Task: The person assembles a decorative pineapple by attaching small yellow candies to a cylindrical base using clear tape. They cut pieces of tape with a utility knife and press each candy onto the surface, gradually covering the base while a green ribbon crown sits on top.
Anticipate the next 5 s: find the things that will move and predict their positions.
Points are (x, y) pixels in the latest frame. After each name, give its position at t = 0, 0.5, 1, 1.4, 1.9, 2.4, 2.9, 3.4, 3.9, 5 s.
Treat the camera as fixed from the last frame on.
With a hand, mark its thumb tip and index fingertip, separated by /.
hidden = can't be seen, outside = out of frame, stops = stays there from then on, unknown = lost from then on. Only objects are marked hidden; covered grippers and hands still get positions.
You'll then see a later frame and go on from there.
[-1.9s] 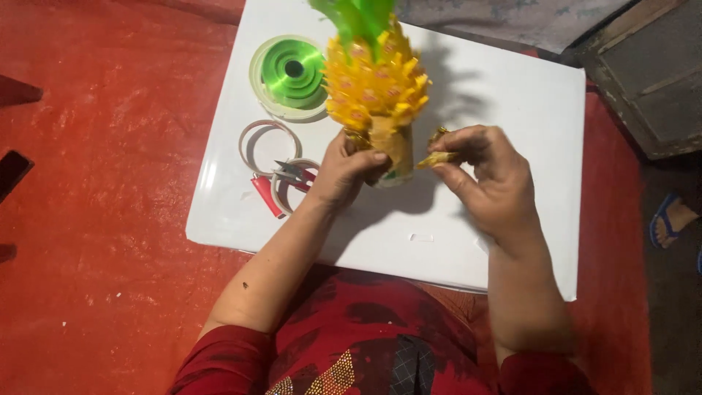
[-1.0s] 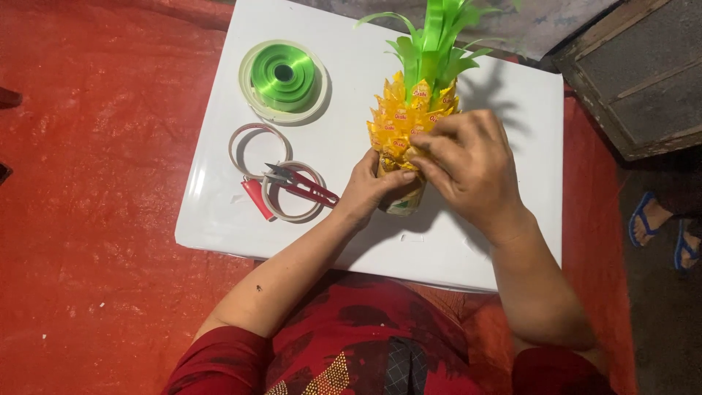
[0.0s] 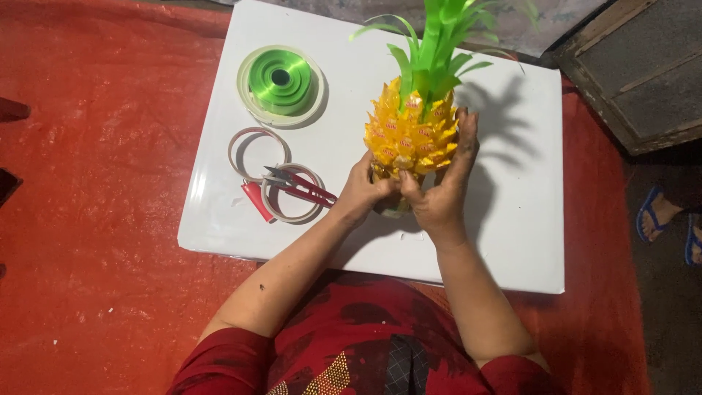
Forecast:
candy pineapple with green ribbon crown: (411, 129) (411, 130) (401, 122) (398, 125) (396, 125) (416, 153) (405, 166) (389, 171) (475, 146) (447, 159)
left hand: (403, 179)/(401, 154) (399, 175)/(392, 155) (396, 178)/(392, 151) (398, 178)/(391, 152) (399, 181)/(382, 144) (410, 208)/(377, 130) (343, 206)/(342, 140) (261, 197)/(252, 194) (272, 198)/(254, 195) (295, 199)/(288, 182)
right hand: (401, 169)/(478, 117) (392, 166)/(474, 113) (387, 170)/(468, 103) (396, 168)/(465, 108) (389, 188)/(440, 125) (385, 188)/(406, 141) (382, 199)/(401, 154) (378, 187)/(396, 144) (418, 198)/(440, 160) (449, 209)/(480, 181)

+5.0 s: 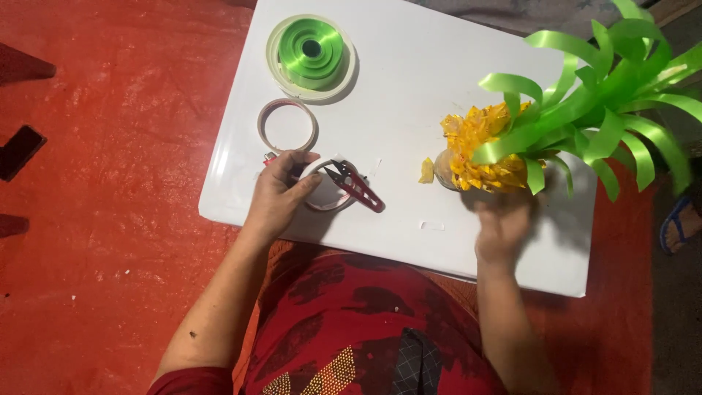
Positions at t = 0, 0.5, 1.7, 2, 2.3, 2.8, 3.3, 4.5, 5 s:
white tape roll: (326, 183) (340, 188) (355, 197) (358, 206) (354, 210) (354, 207) (356, 211) (368, 217) (370, 219)
red thread snips: (354, 185) (377, 192) (397, 201) (400, 202) (411, 213) (395, 210) (394, 210) (391, 215) (386, 217)
left hand: (321, 178)/(315, 160) (339, 189)/(336, 171) (353, 203)/(361, 189) (359, 204)/(364, 190) (357, 190)/(355, 189) (359, 190)/(358, 185) (360, 193)/(357, 192) (369, 201)/(370, 193) (369, 193)/(365, 191)
right hand: (477, 201)/(514, 174) (381, 207)/(385, 153) (403, 225)/(387, 176) (400, 223)/(402, 168) (407, 220)/(406, 171) (387, 223)/(389, 198) (384, 222)/(385, 202) (379, 224)/(378, 202) (374, 226)/(375, 207)

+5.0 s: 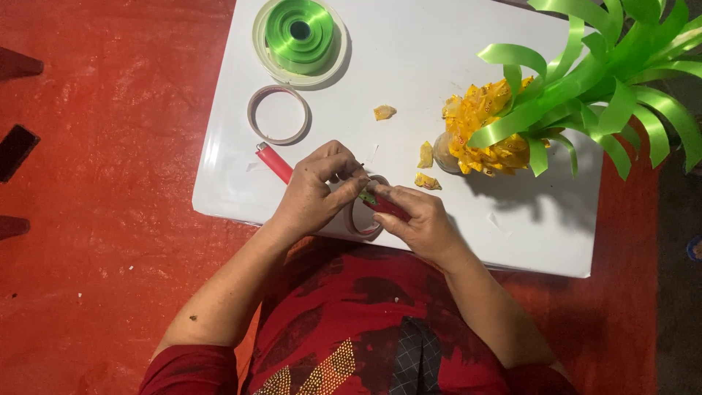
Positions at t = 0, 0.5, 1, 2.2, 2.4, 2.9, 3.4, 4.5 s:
candy pineapple with green ribbon crown: (490, 128) (490, 128) (490, 128) (492, 130) (491, 129) (469, 75) (457, 56) (405, 29)
white tape roll: (367, 207) (362, 197) (356, 187) stops
red thread snips: (385, 204) (375, 198) (367, 193) stops
small white tape piece: hidden (383, 150) (409, 170) (511, 214) (521, 211) (512, 170) (508, 135) hidden
left hand: (365, 180)/(361, 178) (361, 168)/(374, 155) (383, 200)/(406, 179) (465, 177)/(452, 114) (480, 178)/(462, 116) (463, 136)/(448, 110) (456, 111)/(436, 93) (413, 101)/(388, 56)
right hand: (372, 214)/(372, 194) (362, 209)/(371, 202) (416, 186)/(419, 182) (522, 224)/(526, 221) (530, 221)/(529, 212) (520, 174)/(516, 168) (518, 149)/(489, 144) (416, 175)/(421, 174)

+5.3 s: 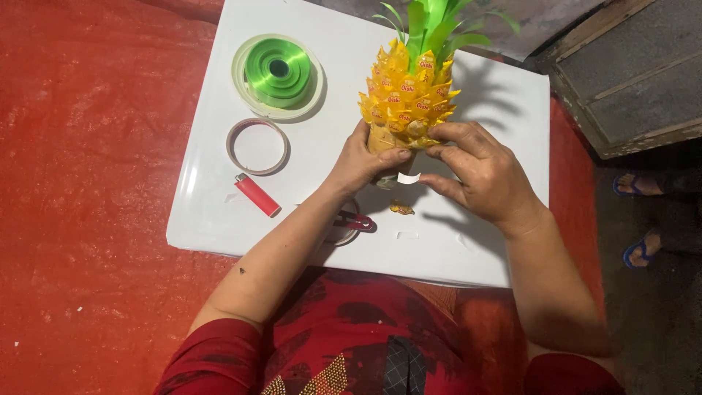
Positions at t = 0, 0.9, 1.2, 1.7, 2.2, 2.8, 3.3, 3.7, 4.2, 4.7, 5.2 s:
yellow wrapped candy: (419, 131) (419, 132) (414, 132) (408, 129) (405, 127) (409, 128) (409, 128) (412, 124) (413, 123) (406, 126) (398, 131)
small white tape piece: (408, 178) (405, 179) (401, 177) (402, 188) (409, 193) (411, 155) (412, 153) (419, 147) (405, 150) stops
left hand: (415, 155)/(393, 124) (417, 161)/(396, 135) (410, 148)/(389, 130) (415, 147)/(401, 139) (412, 146)/(406, 135) (397, 132)/(401, 136) (407, 144)/(405, 141) (415, 165)/(405, 135) (421, 154)/(410, 132) (408, 155)/(406, 128) (395, 155)/(389, 121)
right hand: (416, 176)/(433, 154) (408, 178)/(431, 157) (404, 178)/(425, 155) (411, 194)/(415, 151) (416, 198)/(424, 153) (425, 162)/(459, 153) (422, 157)/(458, 149) (425, 151)/(454, 156) (417, 149)/(414, 157) (422, 167)/(407, 153) (418, 176)/(405, 155)

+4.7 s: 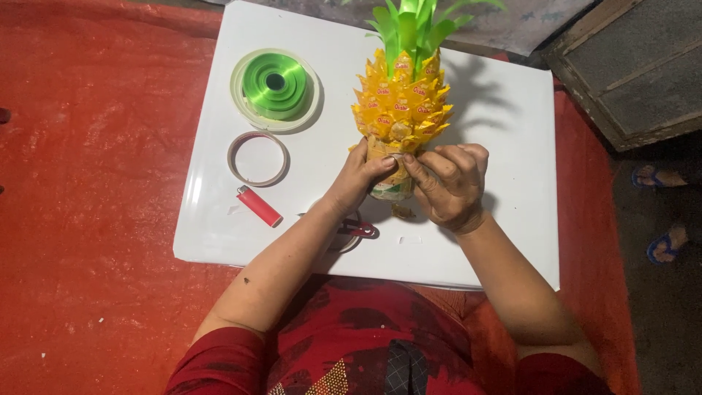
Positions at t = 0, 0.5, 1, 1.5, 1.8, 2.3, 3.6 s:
candy pineapple with green ribbon crown: (401, 109) (392, 108) (392, 108) (393, 109) (393, 107) (394, 103) (389, 102)
left hand: (402, 161)/(401, 134) (391, 161)/(385, 127) (392, 161)/(390, 128) (391, 154)/(384, 128) (394, 153)/(386, 126) (370, 149)/(373, 107) (381, 161)/(370, 113)
right hand: (415, 173)/(399, 160) (413, 182)/(399, 162) (413, 178)/(402, 160) (414, 180)/(402, 161) (416, 180)/(406, 163) (410, 163)/(409, 166) (420, 146)/(420, 155)

